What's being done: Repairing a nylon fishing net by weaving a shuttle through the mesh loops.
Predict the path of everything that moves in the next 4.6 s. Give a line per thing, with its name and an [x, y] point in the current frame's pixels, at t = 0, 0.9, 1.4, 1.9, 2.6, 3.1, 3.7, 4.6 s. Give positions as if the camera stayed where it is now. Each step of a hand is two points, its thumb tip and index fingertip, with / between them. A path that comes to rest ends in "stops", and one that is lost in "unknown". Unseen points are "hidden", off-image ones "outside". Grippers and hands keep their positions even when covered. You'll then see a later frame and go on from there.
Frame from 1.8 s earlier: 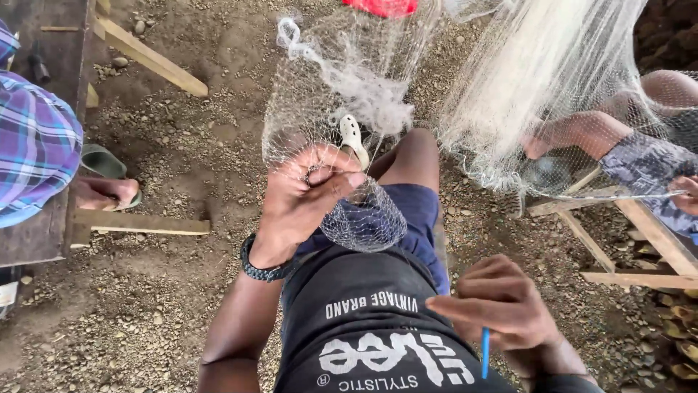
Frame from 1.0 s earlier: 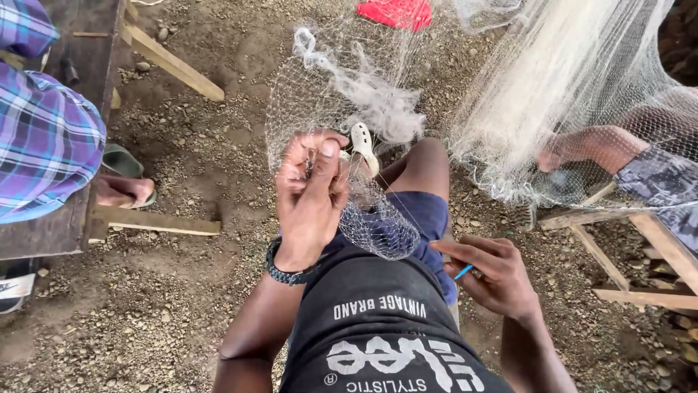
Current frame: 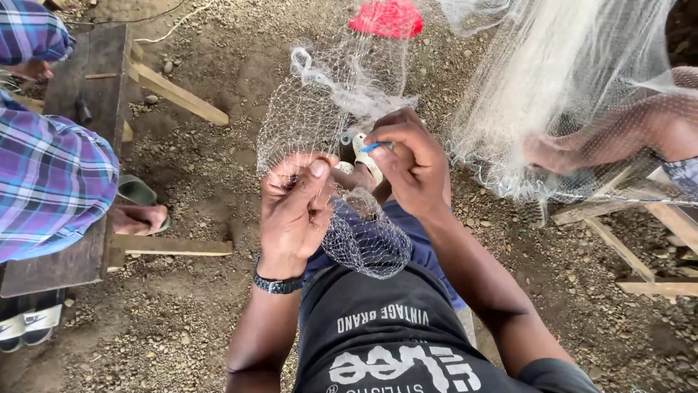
blue netting shuttle: [387, 144] [451, 180] [524, 188] [383, 261] [459, 208] [454, 246] [418, 293] [422, 154]
white nylon fishing net: [336, 144] [336, 141] [341, 147] [348, 136] [350, 139] [325, 141] [341, 138] [345, 141]
left hand: [316, 169]/[329, 158] [334, 170]/[338, 160] [354, 197]/[359, 176] [365, 172]/[371, 171] [355, 172]/[360, 171] [324, 166]/[333, 158] [353, 183]/[354, 175] [362, 191]/[368, 176]
right hand: [376, 148]/[368, 143] [470, 177]/[474, 169] [527, 211]/[519, 196] [390, 259]/[368, 254] [446, 213]/[429, 184] [432, 247]/[427, 239] [400, 272]/[389, 266] [418, 155]/[414, 142]

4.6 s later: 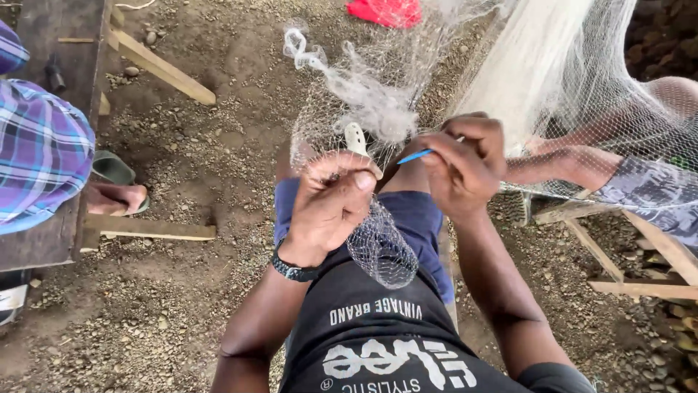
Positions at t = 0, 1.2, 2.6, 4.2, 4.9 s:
blue netting shuttle: [432, 151] [541, 224] [431, 225] [597, 240] [425, 276]
white nylon fishing net: [354, 131] [351, 126] [392, 123] [360, 125] [361, 115]
left hand: [368, 185]/[377, 169] [373, 192]/[373, 169] [377, 127]/[399, 127] [361, 175]/[365, 156] [379, 169]/[385, 157]
right hand: [428, 151]/[424, 137] [526, 213]/[521, 202] [409, 203]/[405, 196] outside/[671, 308] [443, 307]/[379, 234]

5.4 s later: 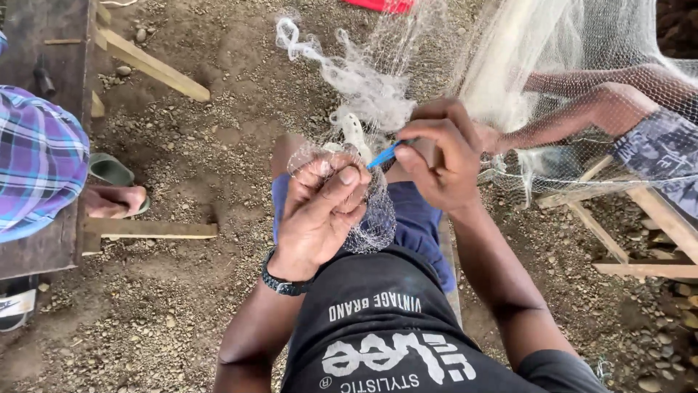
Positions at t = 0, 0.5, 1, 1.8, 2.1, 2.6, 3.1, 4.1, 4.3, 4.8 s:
blue netting shuttle: [395, 148] [594, 106] [674, 52] [403, 333] [370, 212] [364, 176] [346, 190] [455, 274] [388, 221] [399, 225]
white nylon fishing net: [354, 120] [325, 110] [335, 113] [338, 107] [333, 111] [337, 117] [344, 119] [342, 124] [358, 113] [348, 112]
left hand: [354, 173]/[367, 171] [341, 168]/[346, 157] [348, 173]/[342, 160] [338, 196]/[334, 175] [311, 174]/[317, 168] [328, 175]/[332, 164] [342, 177]/[341, 171] [352, 193]/[346, 174] [342, 161]/[351, 149] [327, 130]/[342, 136]
right hand: [400, 144]/[401, 131] [644, 99]/[632, 81] [547, 117]/[530, 124] [402, 342]/[358, 312] [365, 222]/[352, 199] [366, 181]/[358, 163] [347, 198]/[336, 178] [417, 259]/[407, 247] [361, 236]/[359, 188] [396, 204]/[377, 195]

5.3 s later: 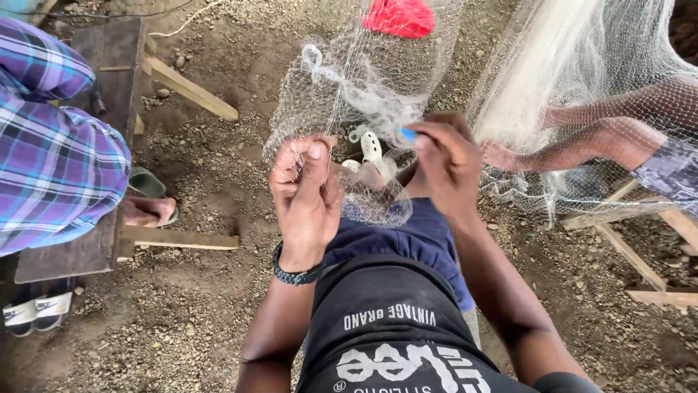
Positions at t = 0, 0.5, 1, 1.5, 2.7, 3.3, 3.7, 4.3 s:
blue netting shuttle: [414, 135] [389, 150] [532, 210] [571, 227] [409, 189] [435, 197] [456, 227] [450, 277]
white nylon fishing net: [351, 120] [352, 127] [341, 131] [346, 138] [360, 131] [361, 130] [342, 133] [363, 134]
left hand: [318, 148]/[324, 140] [333, 154]/[344, 146] [358, 168]/[367, 159] [335, 173]/[351, 170] [361, 167]/[379, 178] [350, 161]/[360, 154] [343, 161]/[351, 154] [372, 185]/[370, 176]
right hand: [419, 138]/[406, 125] [394, 158]/[394, 131] [574, 236]/[545, 216] [598, 225]/[573, 218] [407, 206]/[397, 196] [450, 203]/[429, 188] [440, 230]/[432, 209] [429, 260]/[419, 243]

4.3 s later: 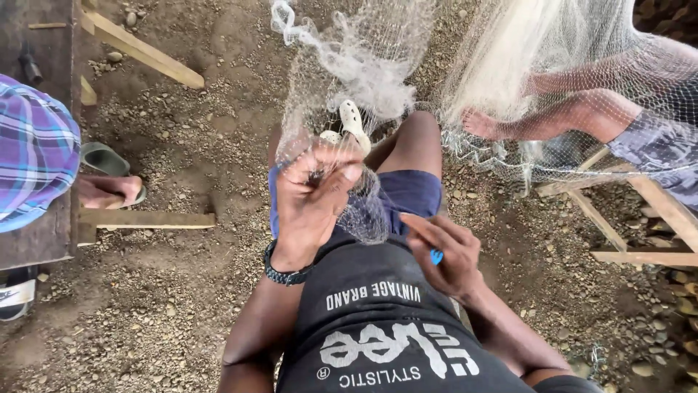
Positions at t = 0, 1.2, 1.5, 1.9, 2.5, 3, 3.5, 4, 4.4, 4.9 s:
blue netting shuttle: [436, 257] [396, 154] [385, 165] [422, 223] [442, 266] [390, 192] [399, 217] [393, 209] [416, 149] [377, 152]
white nylon fishing net: [344, 107] [353, 111] [353, 112] [344, 101] [347, 103] [345, 100] [371, 111] [351, 101] [321, 102] [343, 112]
left hand: [355, 165]/[353, 155] [362, 182]/[365, 167] [369, 183]/[372, 167] [372, 168]/[365, 149] [370, 169]/[369, 158] [339, 162]/[353, 137] [329, 156]/[374, 162] [326, 133]/[353, 132] [327, 151]/[333, 138] [335, 153]/[342, 145]
right hand: [415, 240]/[405, 223] [404, 152]/[400, 144] [385, 178]/[386, 155] [437, 233]/[430, 226] [427, 248]/[411, 238] [363, 204]/[355, 172] [375, 199]/[370, 191] [382, 185]/[375, 184] [418, 148]/[405, 132] [376, 152]/[382, 137]

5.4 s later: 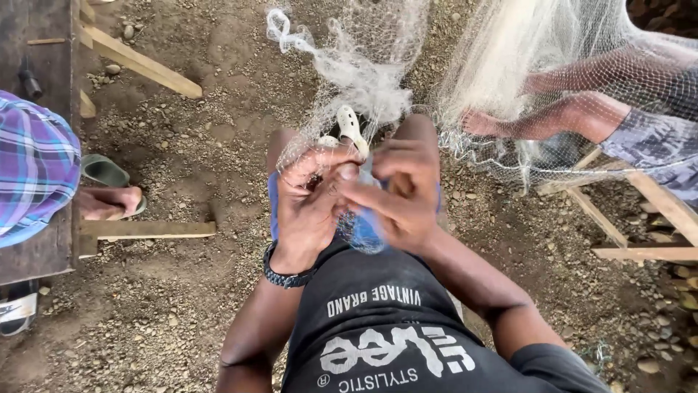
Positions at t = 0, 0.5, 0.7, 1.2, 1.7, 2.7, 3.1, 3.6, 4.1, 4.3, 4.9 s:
blue netting shuttle: [366, 207] [611, 188] [492, 162] [418, 152] [442, 204] [544, 89] [591, 36] [475, 235] [362, 361] [351, 231] [350, 155]
white nylon fishing net: [351, 109] [336, 117] [327, 119] [332, 111] [338, 115] [330, 111] [317, 115] [332, 119] [322, 107] [312, 104] [307, 113]
left hand: [351, 170]/[349, 158] [346, 192]/[342, 167] [335, 185]/[332, 172] [346, 174]/[349, 161] [346, 175]/[354, 160] [345, 176]/[336, 164] [322, 176]/[319, 159] [316, 165]/[321, 161] [351, 198]/[325, 166] [292, 162]/[298, 164] [297, 153]/[309, 160]
right hand: [360, 210]/[358, 201] [670, 202]/[652, 211] [490, 177]/[484, 182] [418, 159]/[411, 129] [416, 204]/[403, 169] unknown

